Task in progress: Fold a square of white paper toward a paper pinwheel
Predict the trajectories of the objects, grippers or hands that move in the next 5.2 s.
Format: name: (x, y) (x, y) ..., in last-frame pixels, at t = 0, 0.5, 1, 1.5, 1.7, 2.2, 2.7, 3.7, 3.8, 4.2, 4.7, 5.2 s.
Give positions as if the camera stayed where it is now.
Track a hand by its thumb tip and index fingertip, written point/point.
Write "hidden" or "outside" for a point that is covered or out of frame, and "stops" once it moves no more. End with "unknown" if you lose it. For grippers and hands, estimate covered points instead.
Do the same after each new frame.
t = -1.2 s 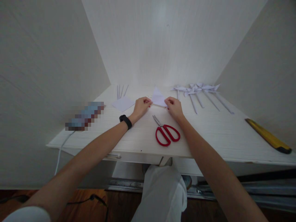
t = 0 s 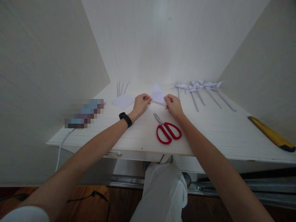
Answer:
right hand: (165, 97)/(164, 102) (165, 98)/(164, 103) (165, 97)/(165, 101) (165, 97)/(165, 102) (165, 97)/(165, 102) (165, 98)/(165, 102) (164, 99)/(164, 103) (163, 99)/(163, 103) (163, 99)/(163, 104) (163, 99)/(163, 104) (162, 99)/(163, 104) (160, 100)/(159, 104)

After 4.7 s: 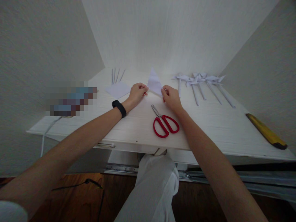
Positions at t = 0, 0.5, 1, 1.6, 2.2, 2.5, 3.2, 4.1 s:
white paper square: (154, 84) (153, 84) (155, 83) (156, 83) (159, 86) (160, 87) (162, 91) (164, 97)
left hand: (148, 89)/(147, 90) (149, 89)/(149, 90) (148, 89)/(148, 89) (149, 89)/(148, 89) (152, 91)/(151, 92) (153, 92)/(152, 93) (154, 94)/(153, 95) (155, 98)/(155, 98)
right hand: (162, 89)/(162, 95) (159, 91)/(158, 95) (164, 88)/(162, 92) (165, 87)/(165, 92) (166, 87)/(165, 90) (167, 86)/(166, 89) (165, 85)/(166, 87) (168, 83)/(167, 87)

